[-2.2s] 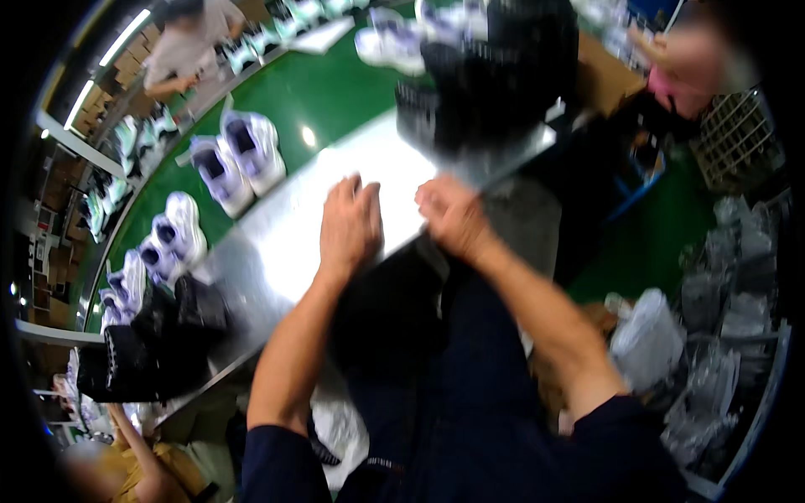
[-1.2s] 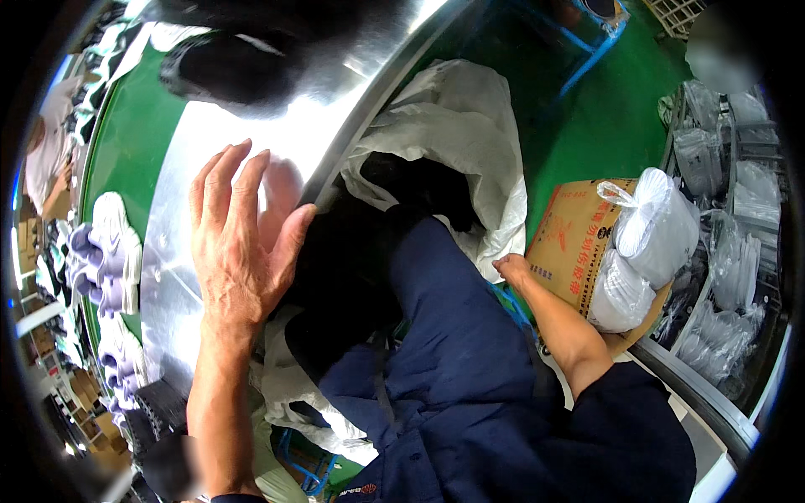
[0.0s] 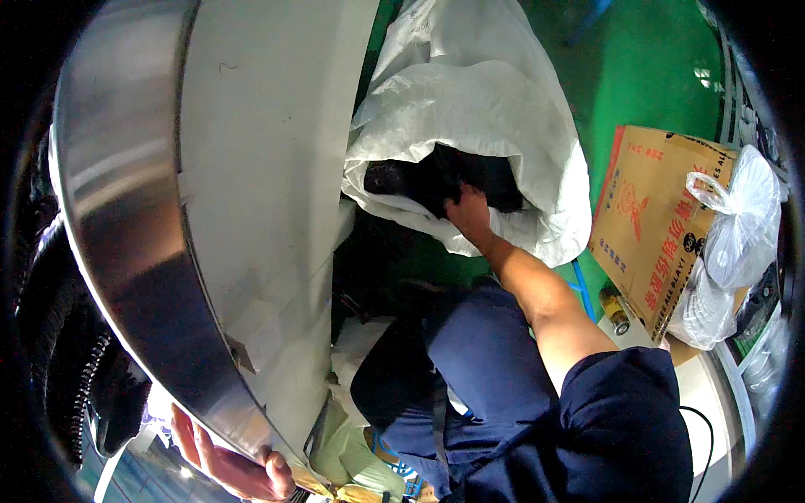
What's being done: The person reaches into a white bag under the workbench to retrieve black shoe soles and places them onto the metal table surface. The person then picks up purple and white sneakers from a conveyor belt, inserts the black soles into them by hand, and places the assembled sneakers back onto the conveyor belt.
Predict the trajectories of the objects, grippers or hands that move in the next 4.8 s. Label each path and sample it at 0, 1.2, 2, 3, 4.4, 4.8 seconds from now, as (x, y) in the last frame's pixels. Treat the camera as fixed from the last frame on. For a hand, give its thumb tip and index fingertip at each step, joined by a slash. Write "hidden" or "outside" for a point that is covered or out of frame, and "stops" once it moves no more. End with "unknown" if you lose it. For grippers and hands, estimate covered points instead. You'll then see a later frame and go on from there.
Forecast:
stack of black perforated inserts: hidden (484, 200) (546, 202) hidden hidden hidden
left hand: (276, 462)/(184, 424) (261, 441)/(186, 411) (286, 420)/(205, 387) (252, 429)/(228, 426) (309, 481)/(307, 483) (307, 456)/(239, 444)
right hand: (447, 200)/(460, 186) (498, 216)/(503, 200) (592, 190)/(562, 143) unknown

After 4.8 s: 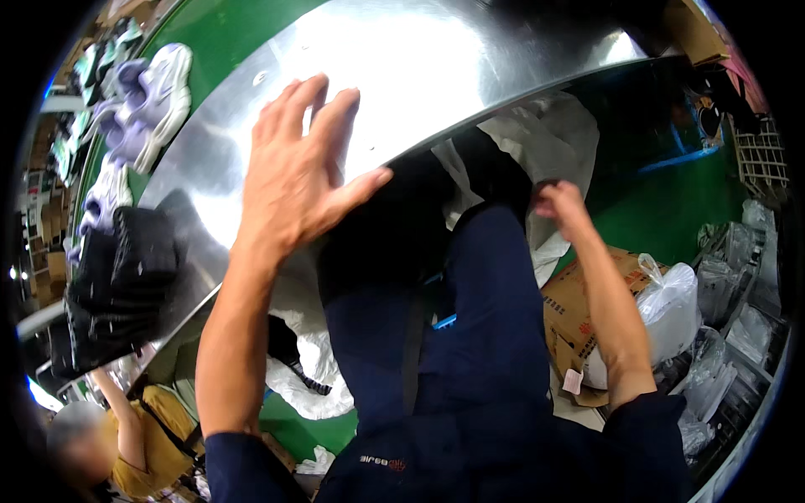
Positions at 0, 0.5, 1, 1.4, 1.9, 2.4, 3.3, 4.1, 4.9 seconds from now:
large white woven bag: (535, 163) (525, 170) (586, 164) stops
stack of black perforated inserts: hidden hidden hidden hidden hidden hidden (536, 185) (392, 256) (64, 321)
left hand: (378, 178)/(349, 92) (369, 186)/(319, 90) (363, 211)/(305, 101) unknown
right hand: (535, 185)/(532, 188) (477, 226)/(479, 225) (484, 205)/(491, 203) (489, 196)/(497, 192) (497, 186)/(504, 181) (507, 189)/(514, 183) (533, 199)/(538, 176) (479, 326)/(478, 154) (105, 167)/(120, 104)

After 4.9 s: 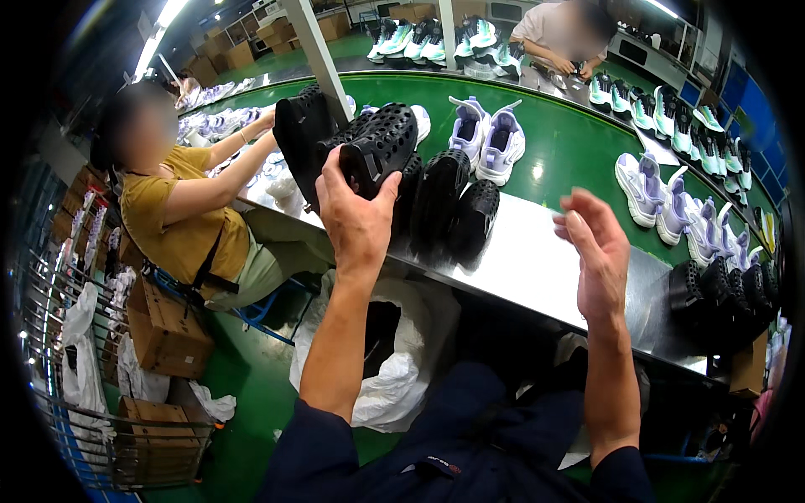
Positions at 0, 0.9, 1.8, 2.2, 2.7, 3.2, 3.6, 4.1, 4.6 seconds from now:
purple and white sneaker: (638, 189) (638, 189) (615, 206) (592, 224) (593, 246) (593, 246) (593, 246) (593, 246) (604, 216)
purple and white sneaker: (673, 207) (673, 207) (653, 226) (647, 263) (637, 284) (642, 292) (646, 299) (651, 296) (643, 288)
black perforated shoe insert: hidden hidden (735, 291) (735, 291) (734, 297) (664, 307) (660, 292) (647, 285) (649, 280)
left hand: (397, 180)/(344, 148) (461, 230)/(443, 207) (554, 290)/(555, 272) (628, 247)/(631, 221) (633, 242)/(625, 233) (647, 255)/(634, 253) (653, 262)/(643, 262) (642, 295)/(632, 245) (609, 294)/(604, 266)
right hand: (568, 217)/(570, 193) (628, 285)/(628, 279) (625, 238)/(629, 224) (612, 297)/(628, 280) (730, 304)/(741, 320) (677, 308)/(680, 326) (674, 296)/(678, 310) (651, 303)/(658, 302) (647, 291)/(654, 291)

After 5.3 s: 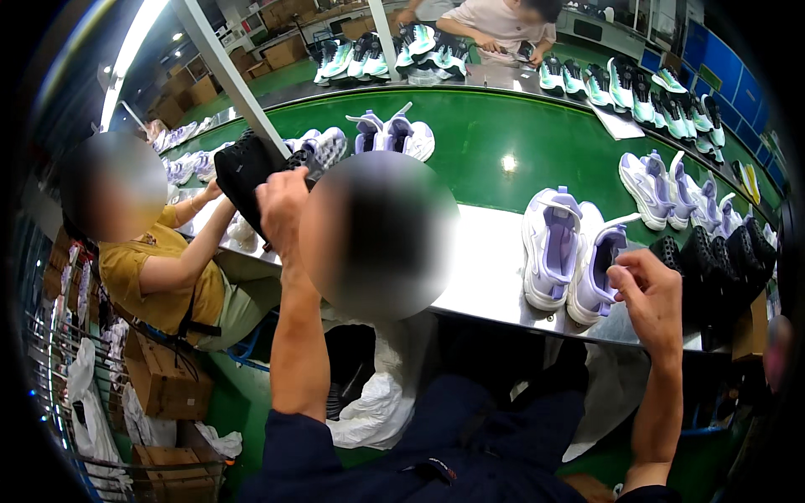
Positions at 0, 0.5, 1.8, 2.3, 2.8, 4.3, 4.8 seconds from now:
purple and white sneaker: (551, 248) (551, 248) (540, 270) (531, 267) (523, 271) (516, 303) (533, 348)
black perforated shoe insert: (297, 170) (533, 340) (547, 256) (534, 257) hidden hidden hidden
left hand: (332, 184)/(304, 175) (553, 295)/(546, 256) (536, 235)/(535, 235) (520, 257)/(512, 237) (507, 252)/(507, 237) (495, 314)/(473, 296) (462, 358)/(493, 307)
right hand: (610, 270)/(615, 263) (546, 346)/(529, 343) (540, 267)/(566, 259) (539, 269)/(556, 266) (546, 247)/(534, 234) (544, 309)/(549, 308) (540, 403)/(546, 392)

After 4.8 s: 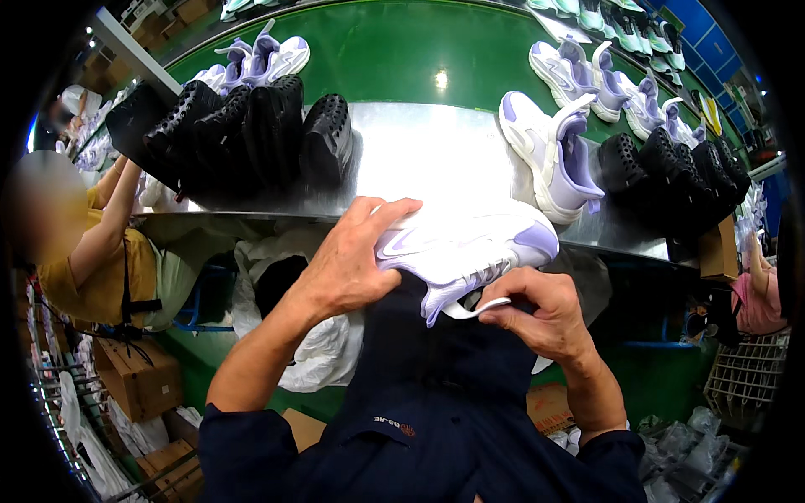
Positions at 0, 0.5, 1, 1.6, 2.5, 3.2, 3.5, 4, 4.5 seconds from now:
purple and white sneaker: (465, 249) (444, 262) (435, 254) (437, 185) (429, 143) stops
purple and white sneaker: (550, 156) (550, 156) (550, 156) (550, 156) (541, 169) (546, 158) (543, 155) (549, 180) (555, 174)
left hand: (385, 269)/(412, 206) (388, 258)/(447, 212) (394, 252)/(423, 188) (424, 161)/(417, 149) (519, 158)/(500, 139) (541, 145)/(510, 149) (519, 150)/(497, 151) (520, 156)/(499, 163) (514, 151)/(502, 169)
right hand: (485, 315)/(489, 301) (465, 295)/(472, 285) (457, 255)/(472, 250) (450, 190)/(467, 189) (548, 157)/(568, 143) (512, 166)/(528, 178) (511, 168)/(516, 178) (559, 120)/(552, 138) (534, 156)/(536, 168)

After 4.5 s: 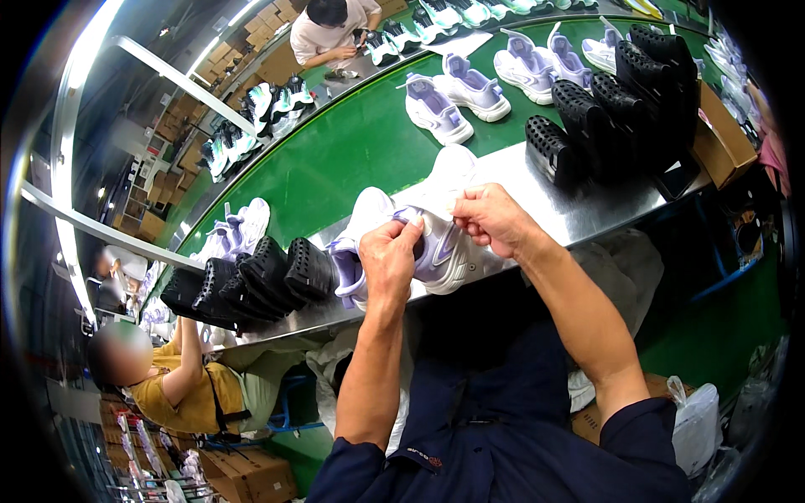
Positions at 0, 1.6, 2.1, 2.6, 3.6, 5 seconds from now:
purple and white sneaker: (360, 245) (373, 247) (335, 175) (309, 193) stops
purple and white sneaker: (443, 226) (420, 232) (372, 160) (338, 172) stops
purple and white sneaker: (438, 109) (438, 109) (438, 109) (419, 116) (386, 201) (395, 222)
purple and white sneaker: (474, 89) (474, 89) (474, 89) (474, 89) (440, 194) (480, 202)
black perforated shoe insert: hidden (619, 94) (619, 94) (619, 94) (624, 98) (499, 179)
left hand: (419, 219)/(419, 238) (381, 292)/(381, 269) (370, 187)/(355, 180) (434, 126)/(438, 101) (434, 231)/(415, 178) (478, 198)/(441, 172)
right hand: (445, 209)/(452, 218) (417, 225)/(420, 220) (508, 233)/(517, 215) (504, 235)/(515, 222) (633, 109)/(665, 102) (506, 187)/(520, 176)

